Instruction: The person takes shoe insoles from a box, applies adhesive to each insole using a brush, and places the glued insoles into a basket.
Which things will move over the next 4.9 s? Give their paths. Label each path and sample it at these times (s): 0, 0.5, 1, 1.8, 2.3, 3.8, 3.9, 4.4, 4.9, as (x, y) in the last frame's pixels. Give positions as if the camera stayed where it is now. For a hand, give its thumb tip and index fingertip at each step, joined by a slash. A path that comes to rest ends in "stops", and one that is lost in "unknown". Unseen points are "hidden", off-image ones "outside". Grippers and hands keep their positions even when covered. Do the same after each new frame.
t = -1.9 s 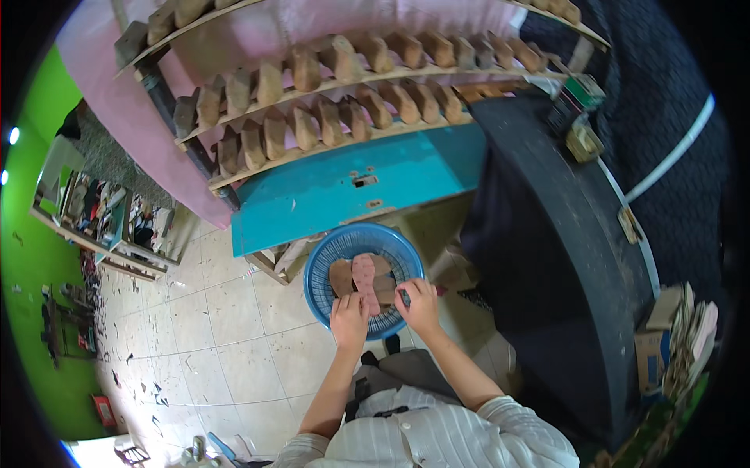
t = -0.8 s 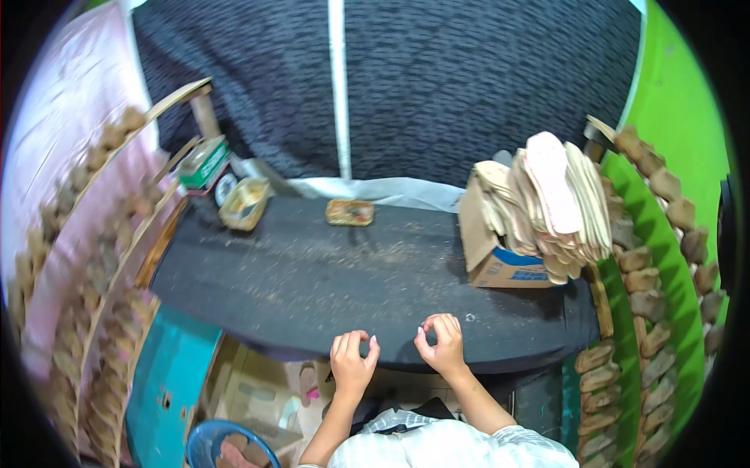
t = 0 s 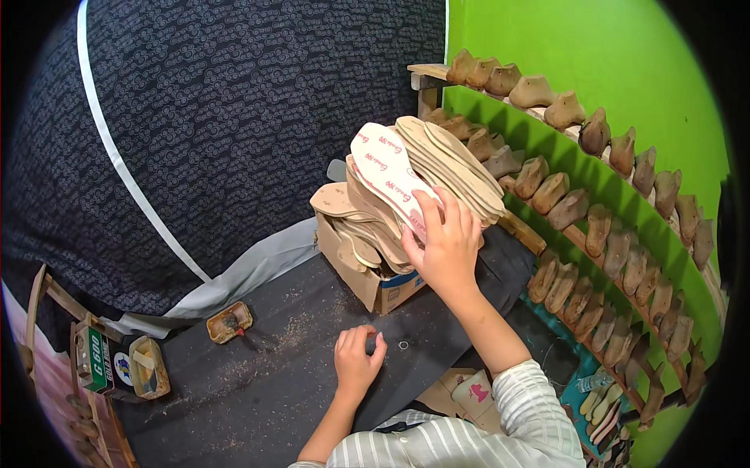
pale pink insole with red lettering: (395, 179) (391, 177) (371, 189) (252, 389) (216, 404) (220, 412) (218, 412) (214, 412) (210, 413)
red-handled glue brush: (234, 325) (234, 325) (234, 325) (234, 325) (234, 325) (201, 413) (206, 423) (204, 420) (197, 409)
left hand: (379, 338)/(374, 334) (370, 331)/(365, 328) (358, 338)/(353, 335) (229, 409)/(251, 373) (192, 413)/(222, 390) (193, 424)/(213, 396) (191, 423)/(211, 396) (190, 417)/(209, 395) (186, 419)/(211, 397)
right hand: (413, 228)/(421, 194) (414, 219)/(424, 191) (405, 244)/(417, 212) (307, 405)/(295, 382) (251, 344)/(246, 317) (221, 423)/(202, 416) (231, 437)/(208, 427) (227, 432)/(207, 425) (219, 423)/(200, 415)

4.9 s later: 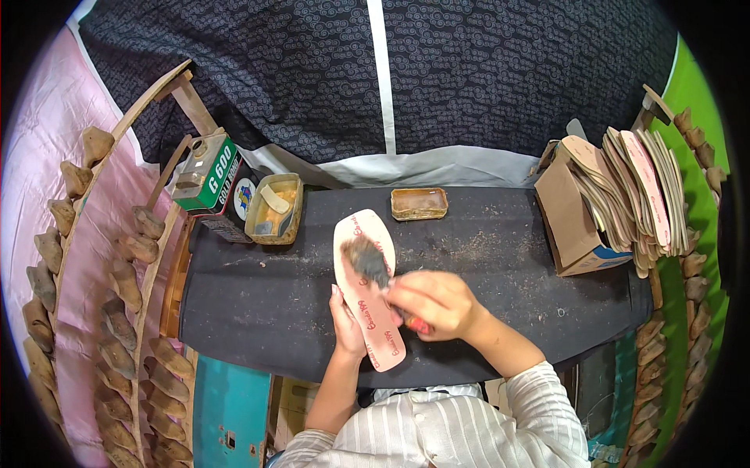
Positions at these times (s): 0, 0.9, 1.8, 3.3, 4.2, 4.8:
pale pink insole with red lettering: (368, 291) (372, 293) (342, 271) (293, 267) (297, 273) (312, 274)
red-handled glue brush: (383, 282) (393, 259) (377, 319) (378, 335) (399, 332) (389, 331)
left hand: (321, 285)/(375, 272) (335, 286)/(385, 278) (306, 274)/(359, 261) (253, 284)/(293, 244) (261, 289)/(300, 253) (276, 290)/(321, 257)
right hand: (399, 309)/(392, 292) (397, 288)/(398, 268) (392, 344)/(385, 328) (395, 359)/(387, 347) (418, 349)/(404, 335) (408, 351)/(394, 335)

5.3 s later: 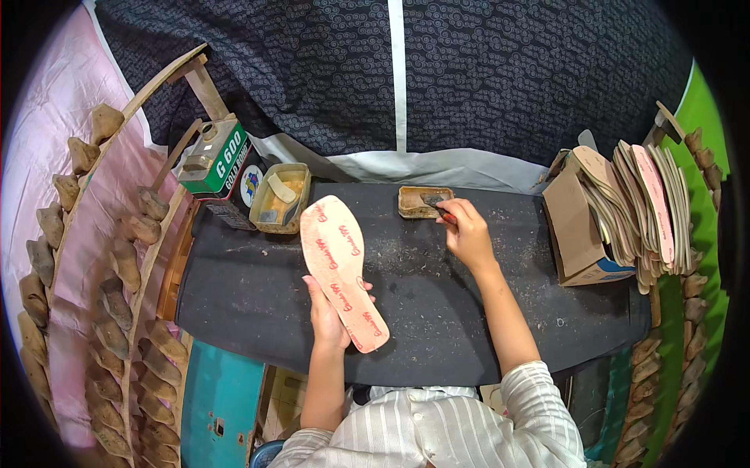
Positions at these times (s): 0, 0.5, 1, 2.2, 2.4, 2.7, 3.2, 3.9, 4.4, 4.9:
pale pink insole with red lettering: (340, 275) (358, 275) (366, 274) (369, 280) (369, 280) (362, 276) (350, 269) (343, 266) (328, 262) (311, 259)
red-handled glue brush: (438, 208) (439, 205) (422, 212) (404, 279) (401, 239) (408, 239) (408, 259) (398, 272) (390, 308) (392, 311)
left hand: (299, 278)/(347, 262) (319, 273)/(367, 265) (327, 273)/(375, 266) (325, 275)/(372, 265) (330, 273)/(379, 270) (323, 273)/(371, 270) (310, 269)/(357, 260) (302, 270)/(341, 249) (291, 267)/(329, 248) (276, 268)/(314, 243)
right hand: (448, 219)/(442, 205) (446, 211)/(444, 200) (434, 234)/(430, 215) (424, 307)/(414, 292) (420, 268)/(411, 250) (419, 268)/(414, 248) (417, 288)/(414, 268) (406, 303)/(405, 284) (411, 331)/(398, 314) (407, 336)/(402, 322)

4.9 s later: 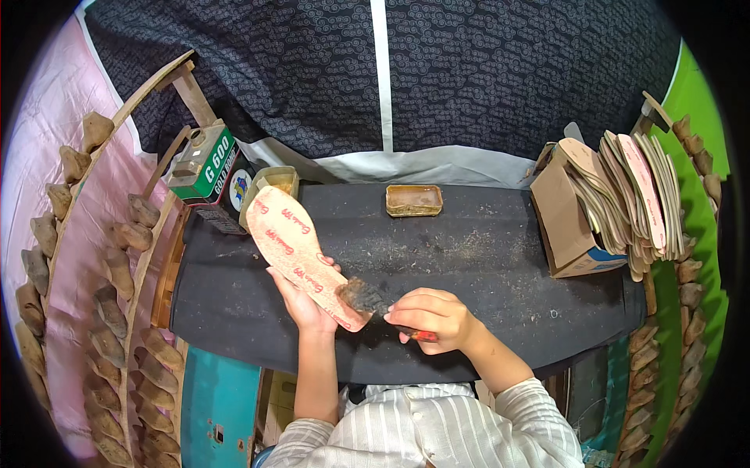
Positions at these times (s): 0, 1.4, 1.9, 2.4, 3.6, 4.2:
pale pink insole with red lettering: (301, 260) (281, 265) (283, 266) (286, 265) (344, 255) (358, 265)
red-handled glue brush: (382, 308) (398, 330) (401, 308) (397, 327) (388, 323) (389, 312)
left hand: (266, 269)/(303, 243) (244, 283)/(265, 247) (248, 283)/(271, 247) (249, 282)/(273, 245) (312, 258)/(351, 243) (326, 265)/(364, 251)
right hand: (399, 332)/(393, 317) (416, 345)/(412, 333) (410, 335)/(406, 321) (410, 341)/(404, 331) (406, 341)/(397, 333) (405, 336)/(396, 327)

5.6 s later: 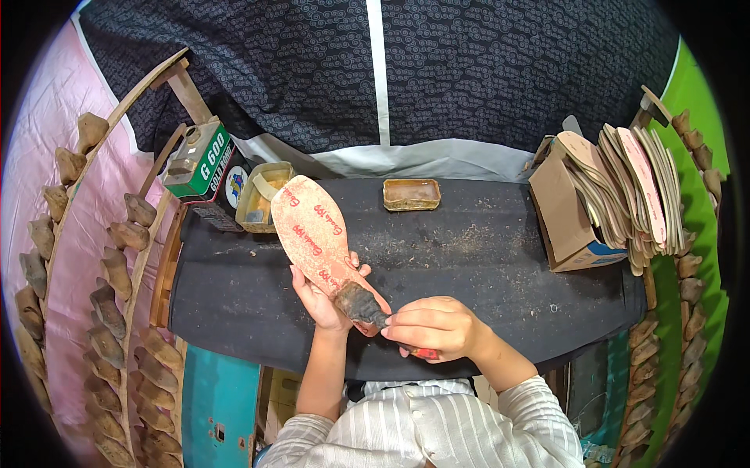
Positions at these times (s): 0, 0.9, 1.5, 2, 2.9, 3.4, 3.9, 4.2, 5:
pale pink insole with red lettering: (325, 254) (347, 270) (354, 268) (354, 270) (340, 271) (331, 276) (328, 279) (335, 278) (345, 269)
red-handled glue brush: (381, 319) (394, 242) (369, 251) (371, 233) (389, 245) (425, 194) (420, 200) (423, 200) (416, 199)
left hand: (289, 265)/(323, 235) (309, 273)/(352, 250) (315, 271)/(354, 248) (320, 270)/(360, 250) (306, 269)/(346, 248) (296, 276)/(331, 253) (294, 279)/(330, 256) (299, 277)/(336, 255) (312, 272)/(347, 251)
right hand: (399, 349)/(390, 335) (405, 277)/(398, 261) (384, 279)/(376, 265) (391, 260)/(378, 243) (403, 269)/(397, 254) (438, 205)/(429, 191) (426, 210)/(419, 197) (426, 212)/(422, 195) (403, 292)/(414, 253)

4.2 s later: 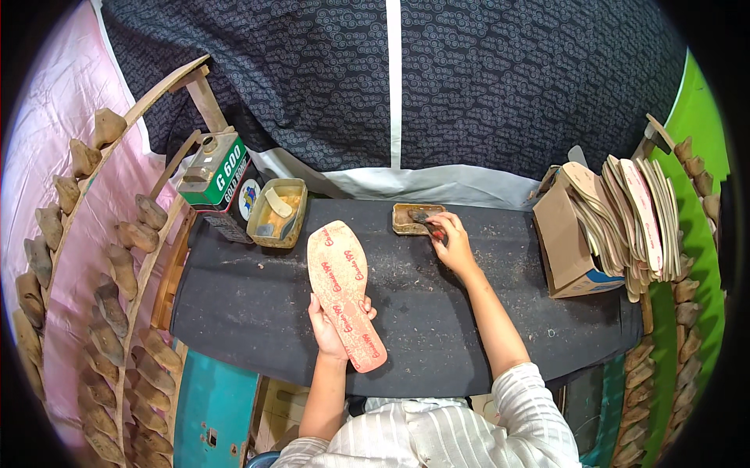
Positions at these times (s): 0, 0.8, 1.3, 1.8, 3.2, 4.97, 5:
pale pink insole with red lettering: (343, 296) (354, 288) (358, 293) (354, 396) outside outside outside
left hand: (309, 293)/(346, 274) (321, 289)/(357, 270) (325, 308)/(331, 281) (341, 413)/(317, 393) outside outside outside
right hand: (433, 236)/(430, 220) (409, 313)/(421, 276) (392, 359)/(406, 311) (413, 428)/(408, 390) outside outside outside

